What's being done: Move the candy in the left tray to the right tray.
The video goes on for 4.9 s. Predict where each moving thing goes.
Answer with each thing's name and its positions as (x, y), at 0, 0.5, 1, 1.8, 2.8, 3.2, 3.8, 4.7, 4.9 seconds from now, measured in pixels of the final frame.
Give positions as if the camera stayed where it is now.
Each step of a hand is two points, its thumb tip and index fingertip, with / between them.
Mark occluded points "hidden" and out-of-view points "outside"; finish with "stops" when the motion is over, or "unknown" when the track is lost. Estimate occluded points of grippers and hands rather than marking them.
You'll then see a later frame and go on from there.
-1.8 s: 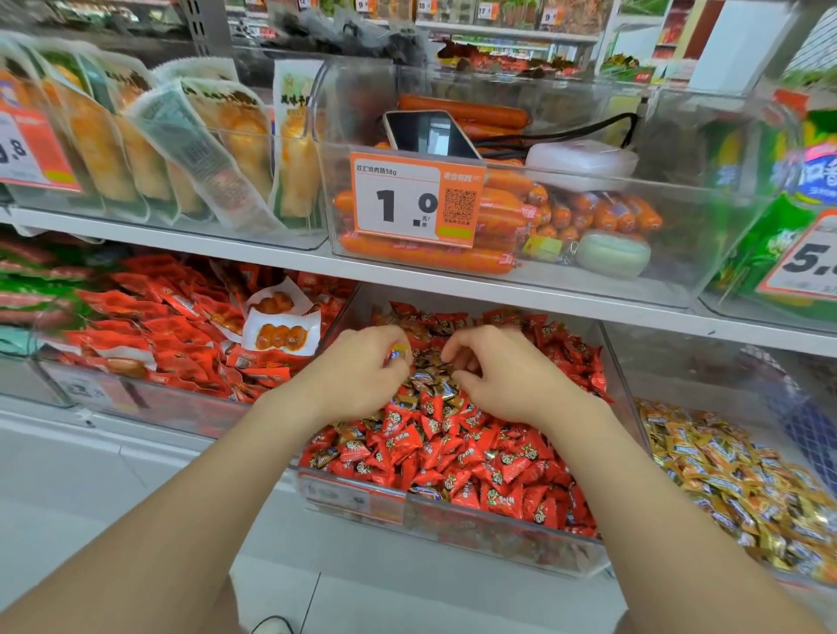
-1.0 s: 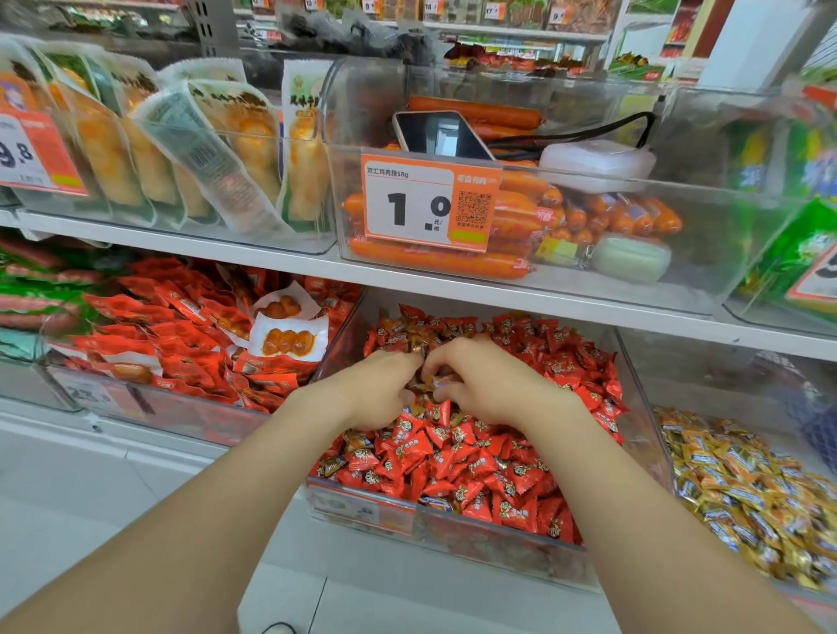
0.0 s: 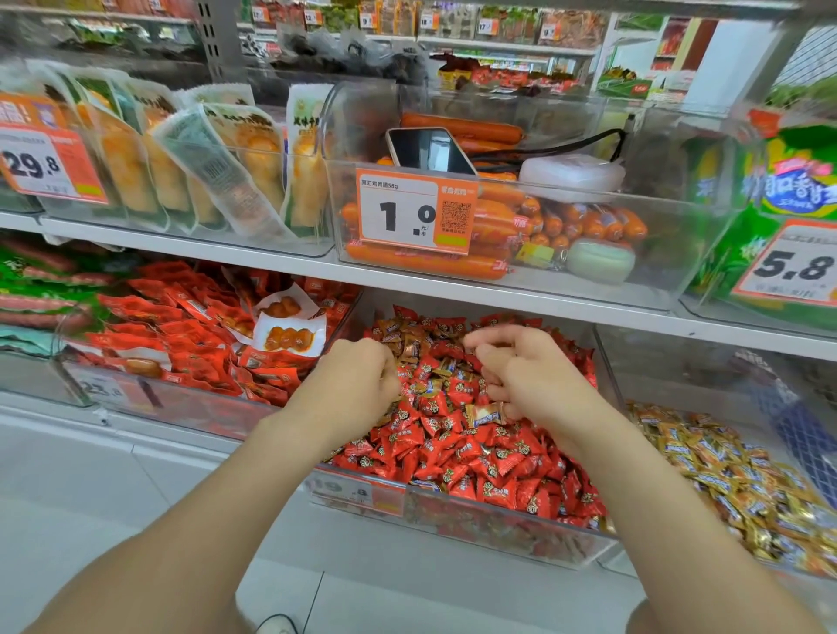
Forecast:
bunch of gold-wrapped candies: (402, 386) (388, 409) (405, 394) hidden (403, 371) (475, 384) (762, 456) hidden hidden
bunch of gold-wrapped candies: (475, 385) (481, 412) hidden hidden (485, 375) (590, 381) hidden hidden hidden
left hand: (390, 367)/(385, 386) (393, 422)/(392, 408) (394, 374)/(396, 389) (403, 355)/(380, 376) (422, 377)/(402, 377) (515, 385)/(491, 400) (825, 473)/(750, 430) (547, 432)/(551, 437) (589, 452)/(591, 456)
right hand: (485, 350)/(467, 348) (465, 413)/(477, 406) (452, 352)/(460, 376) (411, 407)/(435, 385) (478, 376)/(493, 389) (600, 392)/(643, 413) (812, 462)/(765, 440) (668, 398)/(641, 399) (735, 489)/(737, 478)

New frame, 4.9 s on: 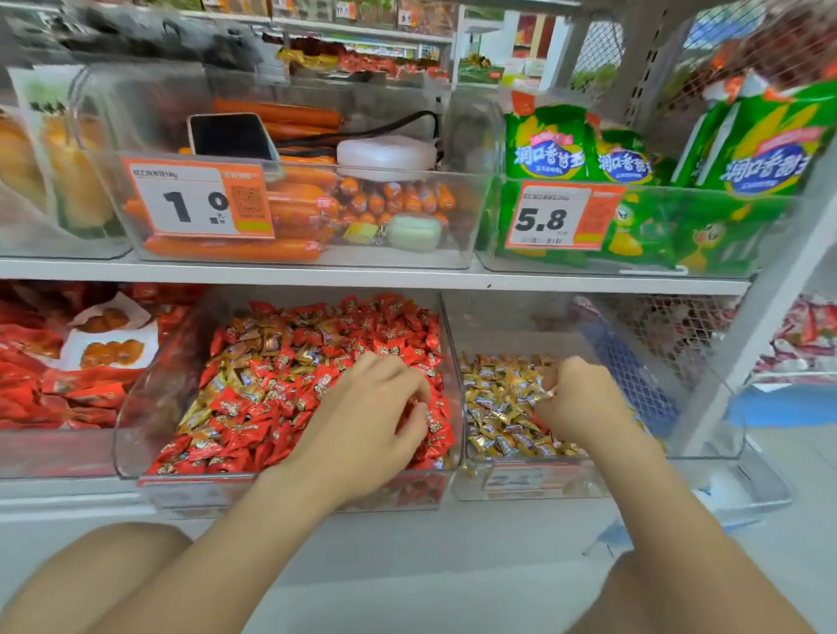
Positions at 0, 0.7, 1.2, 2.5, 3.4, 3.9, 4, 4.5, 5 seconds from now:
bunch of gold-wrapped candies: hidden hidden hidden hidden hidden hidden hidden (356, 394) (359, 357)
left hand: (419, 403)/(423, 406) (363, 394)/(355, 383) (323, 421)/(246, 384) (319, 416)/(306, 413) (292, 386)/(318, 383) (310, 426)/(319, 387) (307, 430)/(321, 383) (319, 392)/(314, 374) (313, 395)/(298, 393)
right hand: (550, 408)/(551, 399) (396, 362)/(389, 358) (392, 437)/(373, 386) (329, 434)/(334, 429) (379, 414)/(349, 416) (351, 440)/(335, 427) (340, 438)/(336, 426) (353, 388)/(343, 376) (358, 367)/(362, 357)

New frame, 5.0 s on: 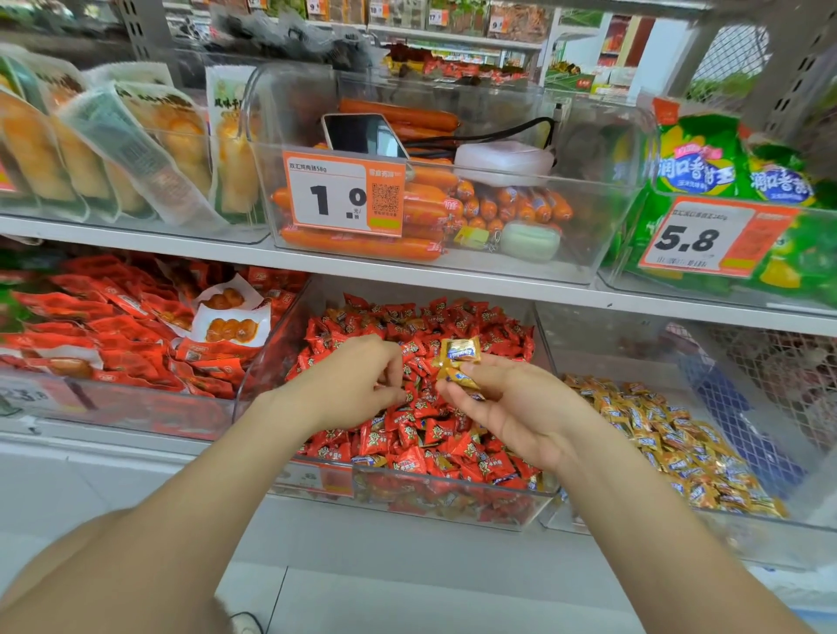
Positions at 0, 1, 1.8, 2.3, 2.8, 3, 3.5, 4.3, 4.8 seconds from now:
bunch of gold-wrapped candies: (459, 363) (478, 375) (478, 428) (474, 412) (460, 381) (469, 394) (491, 422) (472, 427) (466, 379)
left hand: (406, 394)/(394, 391) (425, 403)/(420, 404) (367, 433)/(385, 432) (371, 449)/(367, 422) (380, 450)/(364, 432) (381, 417)/(371, 416) (398, 367)/(411, 369) (394, 401)/(393, 402) (398, 358)/(397, 375)
right hand: (460, 374)/(459, 363) (473, 362)/(471, 365) (463, 445)/(479, 413) (451, 427)/(497, 429) (475, 375)/(494, 402) (453, 369)/(506, 408) (459, 427)/(476, 418) (461, 440)/(461, 426) (457, 387)/(475, 402)

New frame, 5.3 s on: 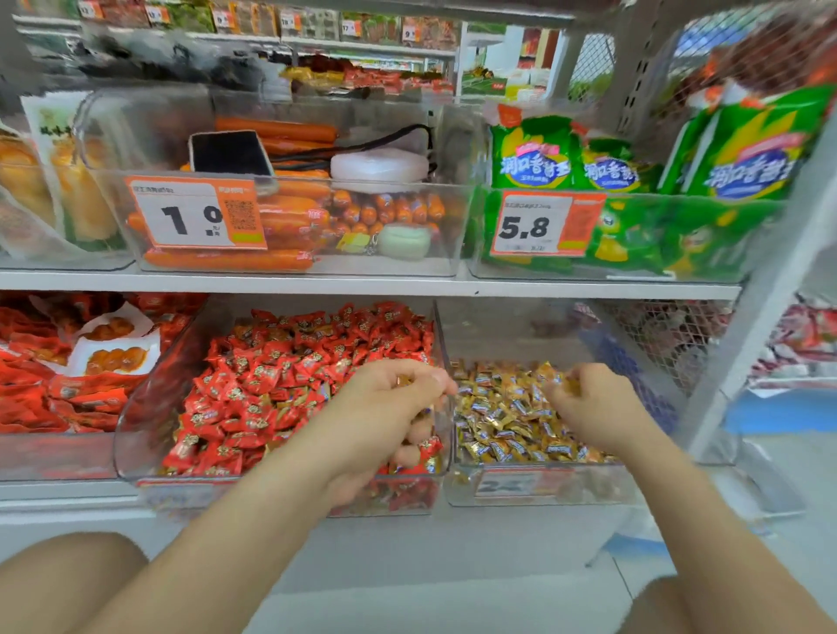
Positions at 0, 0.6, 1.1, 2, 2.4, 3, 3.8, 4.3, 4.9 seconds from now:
bunch of gold-wrapped candies: hidden hidden hidden hidden (365, 387) hidden hidden hidden (377, 412)
left hand: (443, 381)/(455, 400) (523, 408)/(531, 410) (303, 452)/(235, 409) (264, 428)/(266, 354) (323, 422)/(320, 416) (363, 423)/(368, 418) (326, 468)/(342, 445) (324, 405)/(305, 423) (359, 414)/(314, 438)
right hand: (547, 386)/(568, 408) (567, 383)/(548, 378) (405, 442)/(393, 426) (336, 408)/(303, 346) (370, 390)/(336, 352) (390, 378)/(370, 397) (359, 392)/(386, 405) (376, 426)/(381, 436) (366, 419)/(405, 422)

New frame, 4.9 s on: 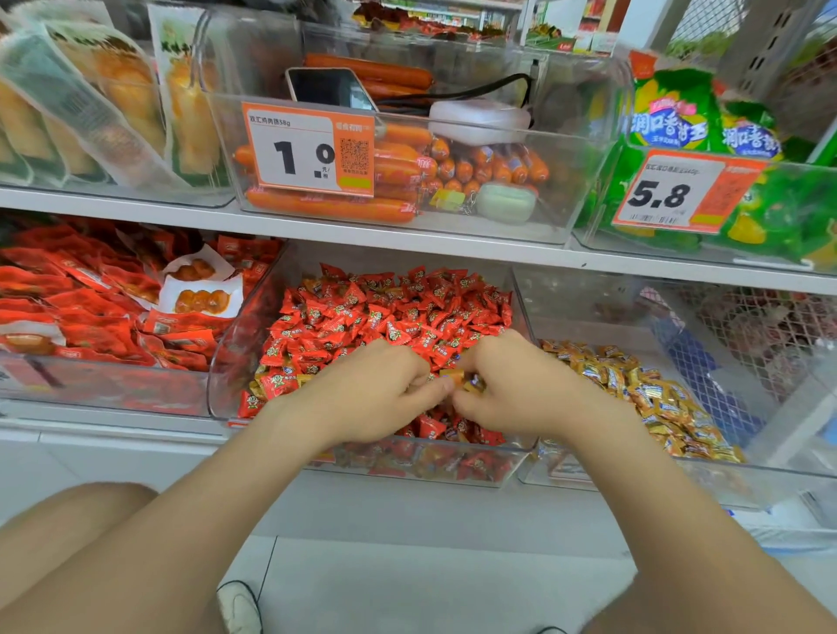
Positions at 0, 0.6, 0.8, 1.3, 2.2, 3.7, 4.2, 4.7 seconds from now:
bunch of gold-wrapped candies: (466, 380) (510, 348) (521, 346) (564, 379) (586, 355) hidden hidden hidden
left hand: (449, 381)/(401, 400) (419, 433)/(431, 448) (439, 384)/(431, 403) (456, 432)/(464, 424) (513, 444)/(515, 446) (377, 367)/(326, 326) (406, 390)/(362, 281) (438, 376)/(450, 313)
right hand: (453, 386)/(494, 394) (494, 364)/(536, 373) (497, 353)/(502, 370) (547, 359)/(532, 368) (554, 347)/(540, 348) (445, 384)/(442, 336) (374, 347)/(379, 298) (489, 312)/(466, 298)

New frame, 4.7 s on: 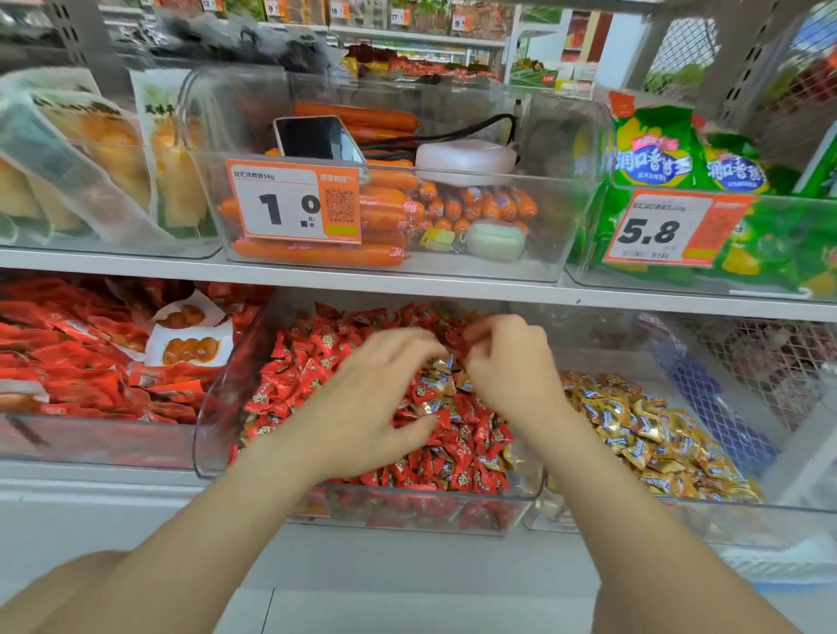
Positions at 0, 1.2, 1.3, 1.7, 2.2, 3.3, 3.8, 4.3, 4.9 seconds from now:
bunch of gold-wrapped candies: hidden hidden hidden hidden (400, 362) (384, 361) (375, 350) (392, 393) (413, 381)
bunch of gold-wrapped candies: hidden hidden hidden hidden hidden (446, 351) (466, 360) (463, 361) (460, 362)
left hand: (435, 421)/(445, 354) (387, 413)/(389, 350) (385, 392)/(392, 347) (423, 410)/(426, 354) (393, 360)/(409, 354) (384, 340)/(388, 351) (396, 344)/(374, 358) (405, 419)/(407, 402) (416, 399)/(406, 380)
right hand: (485, 350)/(462, 335) (436, 411)/(409, 326) (450, 415)/(413, 331) (429, 412)/(415, 364) (478, 348)/(447, 362) (436, 346)/(448, 346) (449, 364)/(457, 370) (415, 436)/(414, 391) (444, 361)/(445, 360)

